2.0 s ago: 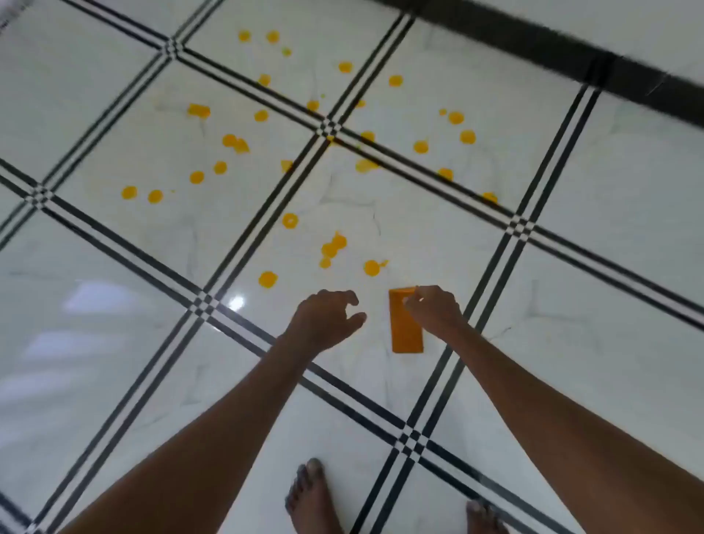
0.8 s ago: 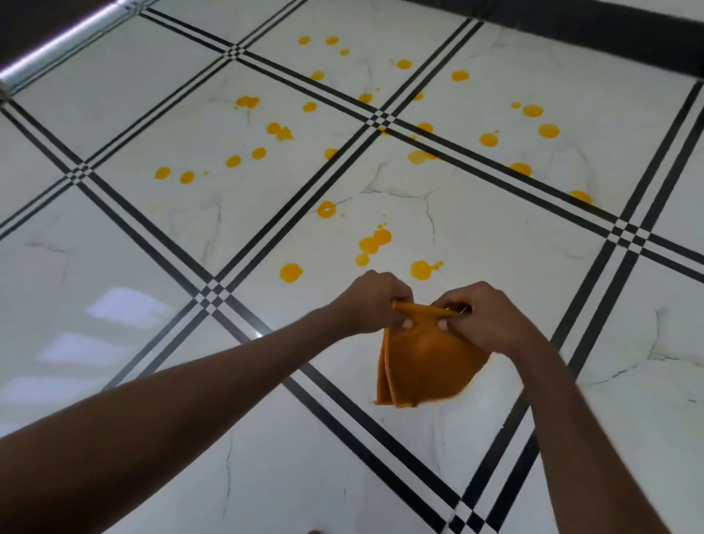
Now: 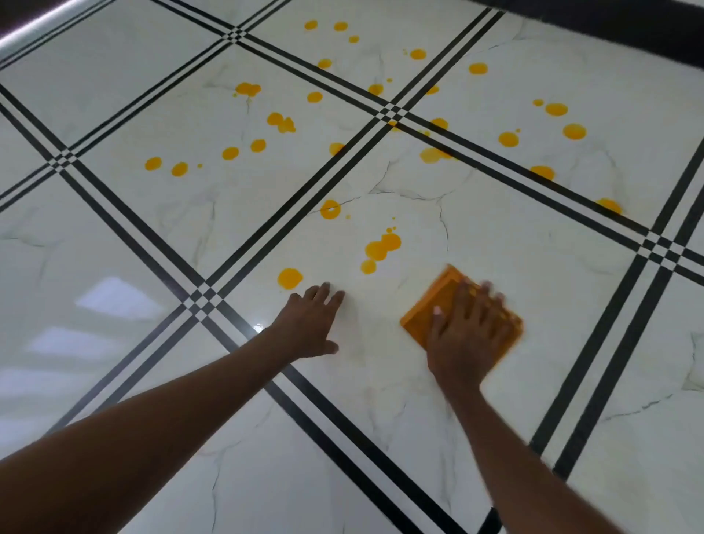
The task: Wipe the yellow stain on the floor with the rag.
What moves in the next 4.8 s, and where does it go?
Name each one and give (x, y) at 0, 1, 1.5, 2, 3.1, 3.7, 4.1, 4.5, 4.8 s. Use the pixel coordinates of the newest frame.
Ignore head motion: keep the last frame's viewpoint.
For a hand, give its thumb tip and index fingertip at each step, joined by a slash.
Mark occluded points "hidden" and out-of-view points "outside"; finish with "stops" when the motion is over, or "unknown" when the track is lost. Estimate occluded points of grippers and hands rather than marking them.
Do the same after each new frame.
orange rag: (461, 322) (408, 375) (396, 339) (429, 305) (390, 289) (300, 273) (335, 324) (340, 206) (287, 257)
left hand: (337, 345)/(340, 285) (332, 358)/(340, 288) (336, 347)/(342, 287) (349, 349)/(349, 279) (251, 333)/(239, 251) (250, 329)/(237, 251) stops
right hand: (440, 312)/(468, 290) (381, 361)/(419, 331) (365, 336)/(388, 299) (405, 303)/(421, 265) (364, 274)/(399, 252) (276, 275)/(284, 242) (310, 320)/(337, 285) (317, 209)/(329, 186) (261, 265)/(260, 231)

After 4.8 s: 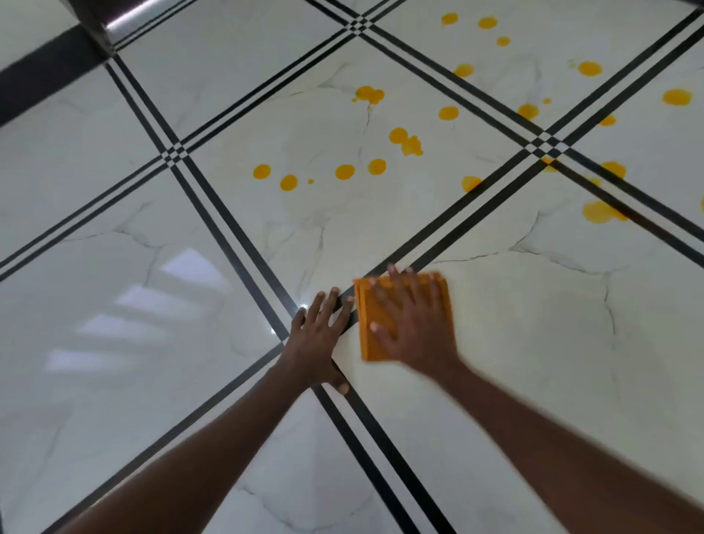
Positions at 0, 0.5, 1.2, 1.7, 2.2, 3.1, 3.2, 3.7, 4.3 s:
orange rag: (404, 317) (474, 294) (614, 268) (595, 310) (608, 345) (594, 382) (565, 361) outside outside
left hand: (350, 386)/(347, 294) (421, 323)/(419, 236) (443, 314)/(449, 224) (447, 313)/(452, 222) (477, 316)/(467, 228) (488, 329)/(508, 241) (487, 329)/(507, 242) (563, 325)/(575, 241) (566, 327)/(578, 237)
right hand: (374, 321)/(376, 278) (447, 285)/(456, 252) (588, 249)/(634, 232) (567, 285)/(622, 271) (576, 325)/(631, 307) (561, 361)/(614, 337) (527, 346)/(557, 307) outside outside

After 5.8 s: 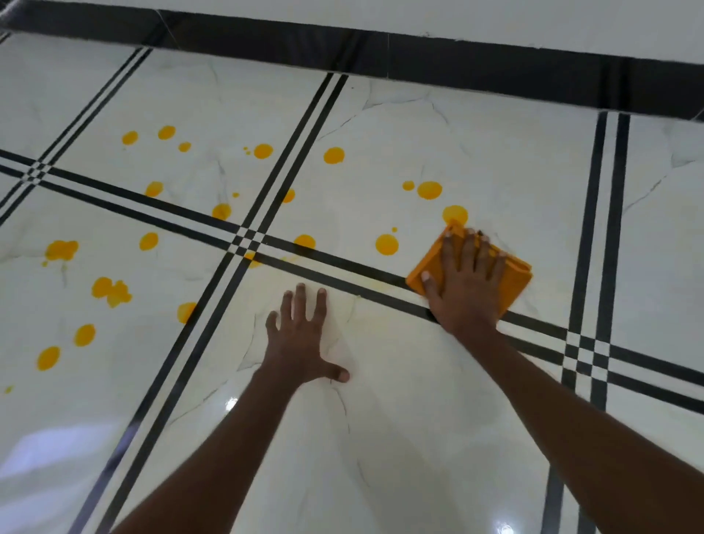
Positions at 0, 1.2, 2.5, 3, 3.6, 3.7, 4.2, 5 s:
orange rag: (470, 275) (452, 355) (418, 307) (498, 293) (427, 248) (364, 271) (414, 218) (410, 277)
left hand: (351, 373)/(318, 287) (290, 402)/(264, 322) (298, 396)/(268, 321) (311, 375)/(283, 302) (304, 380)/(283, 301) (298, 379)/(280, 300) (334, 359)/(316, 276) (293, 364)/(271, 283)
right hand: (431, 273)/(458, 239) (410, 351)/(439, 308) (405, 282)/(415, 302) (466, 284)/(496, 260) (397, 245)/(424, 220) (340, 274)/(355, 239) (390, 216)/(412, 195) (382, 284)/(391, 248)

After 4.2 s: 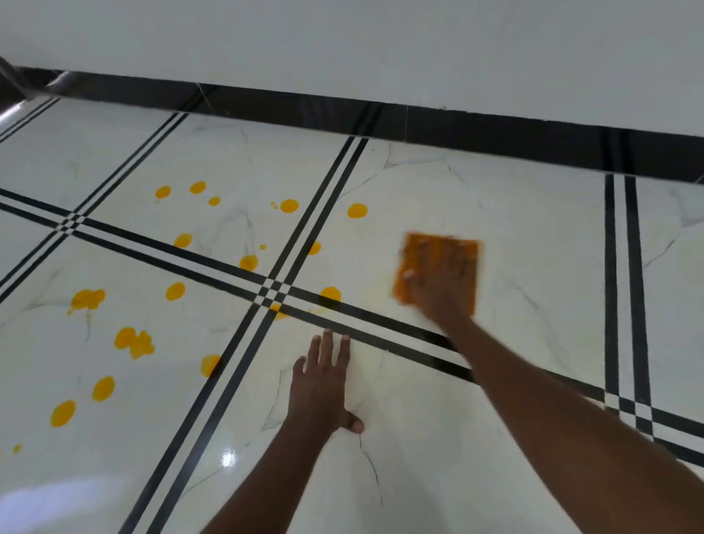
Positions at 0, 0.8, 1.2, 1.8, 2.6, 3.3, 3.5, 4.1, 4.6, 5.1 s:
orange rag: (438, 273) (437, 333) (355, 309) (326, 333) (378, 287) (389, 236) (334, 246) (349, 278) (343, 291) (322, 290)
left hand: (361, 420)/(344, 331) (318, 425)/(299, 338) (315, 427)/(282, 344) (281, 451)/(258, 369) (301, 370)/(267, 299) (298, 369)/(268, 301) (293, 368)/(265, 301) (295, 365)/(265, 298) (303, 371)/(269, 299) (295, 387)/(257, 350)
right hand: (416, 271)/(434, 250) (410, 340)/(416, 303) (328, 321)/(335, 285) (296, 354)/(303, 313) (350, 299)/(363, 271) (360, 240)/(379, 218) (307, 251)/(321, 221) (320, 288)/(330, 257) (317, 303)/(323, 271) (289, 308)/(304, 274)

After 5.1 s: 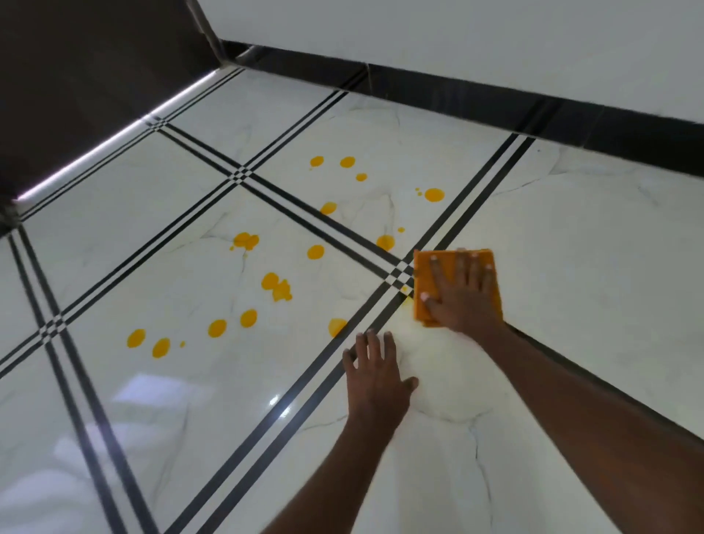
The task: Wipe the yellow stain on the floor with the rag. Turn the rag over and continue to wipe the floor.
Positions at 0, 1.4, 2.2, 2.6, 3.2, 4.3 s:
orange rag: (456, 287) (500, 348) (381, 367) (430, 399) (350, 341) (372, 304)
left hand: (415, 374)/(385, 327) (370, 441)/(316, 369) (332, 457)/(293, 374) (330, 456)/(292, 374) (305, 464)/(276, 387) (257, 442)/(249, 395)
right hand: (421, 296)/(438, 266) (461, 355)/(480, 320) (350, 379)/(363, 335) (393, 400)/(420, 357) (322, 351)/(335, 311) (365, 302)/(366, 294)

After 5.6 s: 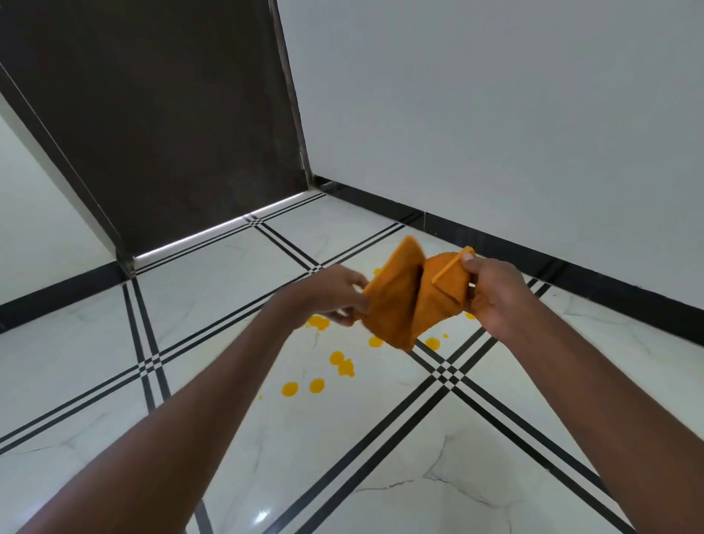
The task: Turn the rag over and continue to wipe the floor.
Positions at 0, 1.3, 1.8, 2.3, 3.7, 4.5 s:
orange rag: (418, 292) (433, 329) (398, 341) (342, 405) (317, 371) (338, 402)
left hand: (369, 310)/(373, 300) (398, 303)/(393, 294) (361, 310)/(357, 311) (310, 429)/(315, 420) (264, 469)/(243, 410) (263, 466)/(233, 411)
right hand: (459, 255)/(463, 261) (464, 297)/(470, 291) (431, 300)/(434, 296) (378, 420)/(375, 419) (301, 378)/(311, 363) (316, 403)/(336, 377)

